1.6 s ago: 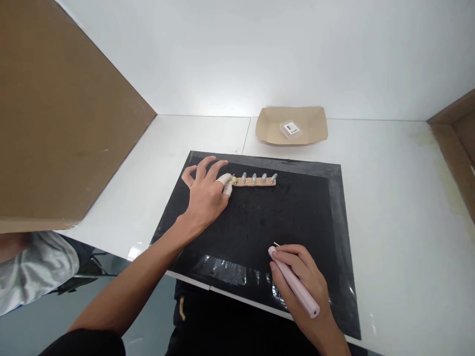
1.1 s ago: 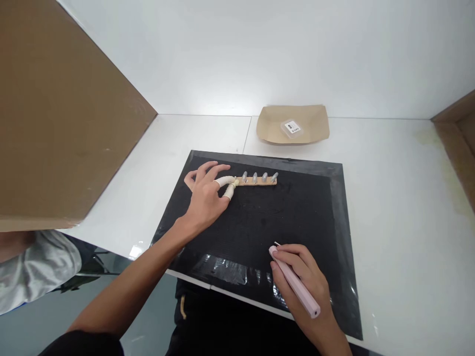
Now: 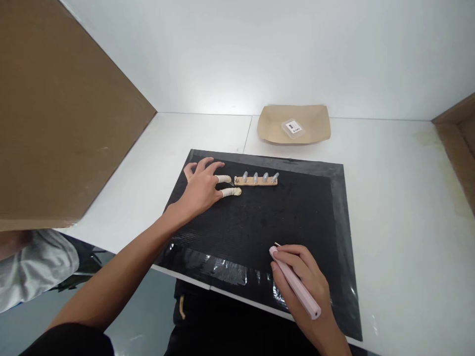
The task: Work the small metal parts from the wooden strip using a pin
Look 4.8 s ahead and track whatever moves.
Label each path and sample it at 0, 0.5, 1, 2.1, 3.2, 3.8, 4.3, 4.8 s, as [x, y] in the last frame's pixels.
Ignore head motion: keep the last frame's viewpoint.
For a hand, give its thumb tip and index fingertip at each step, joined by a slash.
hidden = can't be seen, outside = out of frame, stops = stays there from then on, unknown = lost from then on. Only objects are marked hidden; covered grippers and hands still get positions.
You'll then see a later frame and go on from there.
left hand: [231, 186]/[228, 184] [231, 184]/[233, 185] [228, 185]/[231, 188] [237, 175]/[233, 178] [228, 179]/[229, 179] [229, 178]/[229, 179] [228, 177]/[226, 178] [231, 172]/[227, 175]

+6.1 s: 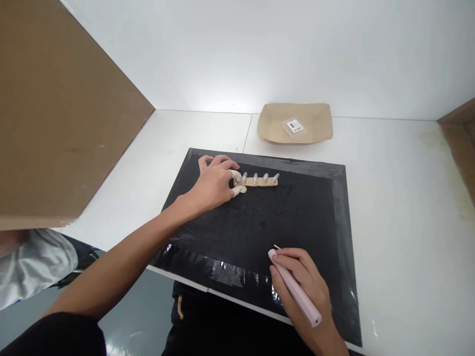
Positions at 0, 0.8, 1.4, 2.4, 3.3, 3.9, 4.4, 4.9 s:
left hand: [232, 186]/[236, 187] [234, 186]/[237, 187] [240, 188]/[238, 176] [230, 189]/[241, 190] [228, 192]/[231, 191] [232, 177]/[231, 177] [236, 179]/[234, 175] [239, 178]/[236, 177]

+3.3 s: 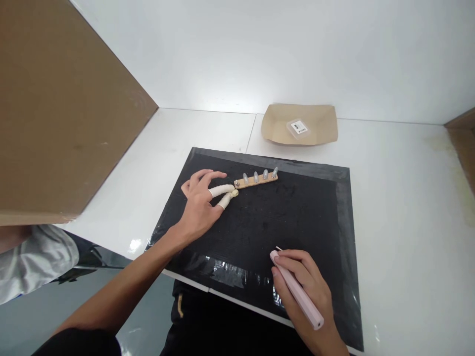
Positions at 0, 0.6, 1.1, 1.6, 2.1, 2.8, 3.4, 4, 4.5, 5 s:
left hand: [231, 192]/[234, 191] [235, 178]/[235, 177] [239, 179]/[238, 175] [243, 178]/[239, 177] [240, 180]/[239, 177] [241, 182]/[238, 179] [238, 182]/[238, 179] [237, 180]/[239, 179] [241, 178]/[240, 180] [242, 176]/[240, 181]

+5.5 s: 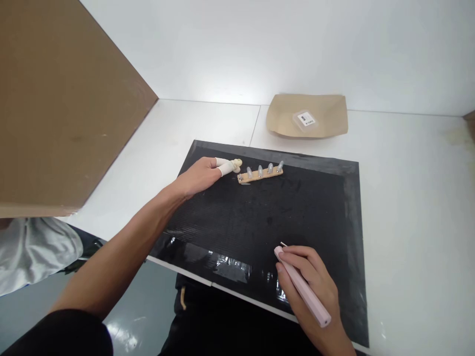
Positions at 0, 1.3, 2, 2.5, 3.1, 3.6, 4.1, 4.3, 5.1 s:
left hand: [240, 165]/[239, 172] [247, 187]/[244, 176] [235, 193]/[237, 182] [235, 175]/[238, 174] [243, 171]/[235, 178] [241, 174]/[236, 178] [242, 176]/[237, 179] [242, 179]/[237, 180] [237, 175]/[239, 175]

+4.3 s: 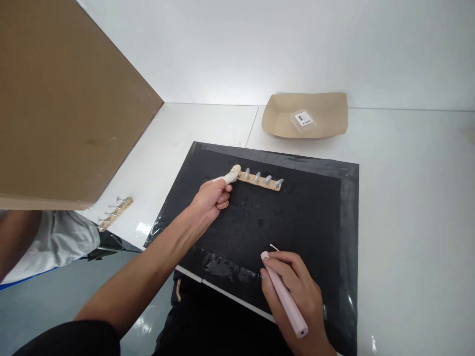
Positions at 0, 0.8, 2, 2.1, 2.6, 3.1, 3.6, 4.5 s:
pink handheld tool: [284, 294] [284, 294] [284, 294] [284, 293] [284, 294] [284, 293] [284, 294] [317, 310]
left hand: [235, 180]/[230, 181] [231, 176]/[232, 176] [239, 171]/[237, 172] [241, 171]/[238, 173] [235, 174]/[237, 175] [233, 181]/[232, 177] [234, 169]/[230, 163] [165, 220]/[233, 251]
right hand: [271, 270]/[263, 263] [270, 270]/[263, 264] [270, 270]/[262, 262] [269, 269]/[262, 262] [269, 269]/[262, 260] [269, 270]/[263, 263] [270, 269]/[263, 262] [286, 271]/[289, 261]

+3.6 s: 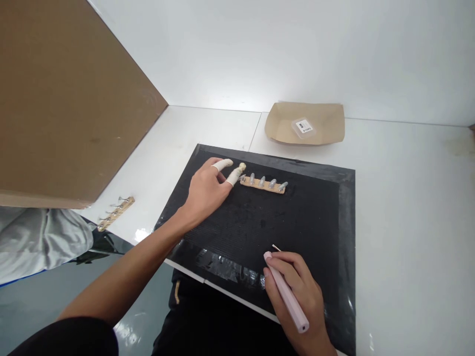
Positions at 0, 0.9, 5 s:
pink handheld tool: [286, 292] [319, 304] [291, 223]
left hand: [239, 171]/[235, 165] [186, 214]/[243, 247] outside/[269, 278]
right hand: [273, 268]/[266, 261] [289, 268]/[292, 260] [242, 214]/[268, 204]

